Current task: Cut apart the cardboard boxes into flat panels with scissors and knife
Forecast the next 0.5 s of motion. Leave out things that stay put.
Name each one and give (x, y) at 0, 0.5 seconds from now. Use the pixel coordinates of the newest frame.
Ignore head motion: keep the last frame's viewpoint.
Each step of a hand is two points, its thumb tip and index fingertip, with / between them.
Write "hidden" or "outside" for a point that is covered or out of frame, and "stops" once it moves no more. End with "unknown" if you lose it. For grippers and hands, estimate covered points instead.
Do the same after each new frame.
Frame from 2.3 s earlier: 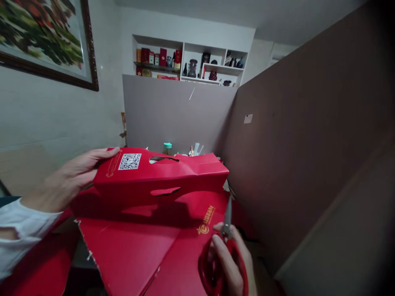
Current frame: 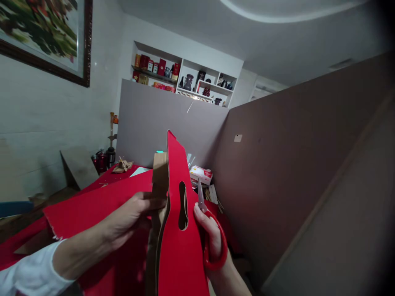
red-handled scissors: (209, 224) (202, 240)
red cardboard strip with handle slots and QR code: (178, 214) (173, 207)
left hand: (170, 199)/(173, 198) (164, 187)/(158, 197)
right hand: (196, 204)/(190, 211) (177, 229)/(188, 203)

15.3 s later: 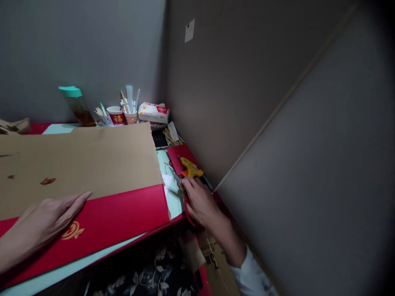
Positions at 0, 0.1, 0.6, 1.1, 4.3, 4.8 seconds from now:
red-handled scissors: (185, 196) (185, 195) (210, 225) (168, 220) hidden (205, 170)
right hand: (188, 198)/(180, 192) (185, 195)/(180, 190) (196, 224)/(197, 202) (150, 214)/(151, 204) unknown

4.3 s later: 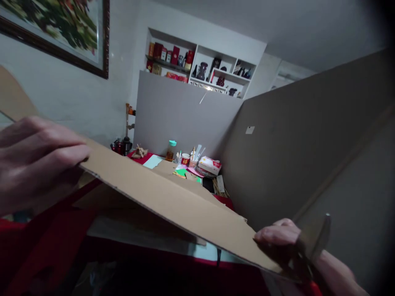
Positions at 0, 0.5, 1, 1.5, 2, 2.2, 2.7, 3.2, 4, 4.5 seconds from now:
red-handled scissors: (310, 261) (255, 208) (233, 187) (221, 176) (208, 198) (209, 190) (185, 190) (186, 191) (183, 188) (183, 187)
large red cardboard panel with gold logo and brown back: (167, 201) (196, 119) (155, 168) (142, 206) (144, 220) (140, 222) (134, 225) (122, 222) (141, 216) (142, 209)

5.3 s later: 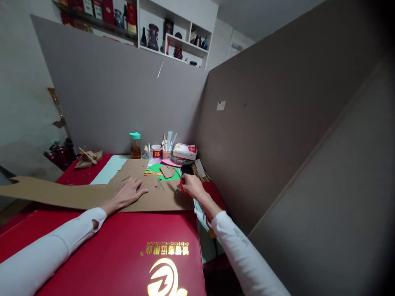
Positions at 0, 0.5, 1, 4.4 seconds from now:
red-handled scissors: (183, 182) (188, 180) (208, 183) outside
left hand: (147, 188)/(139, 191) (149, 181)/(136, 190) (150, 177)/(138, 188) unknown
right hand: (179, 186)/(181, 182) (185, 184)/(187, 180) (198, 181)/(202, 188) outside

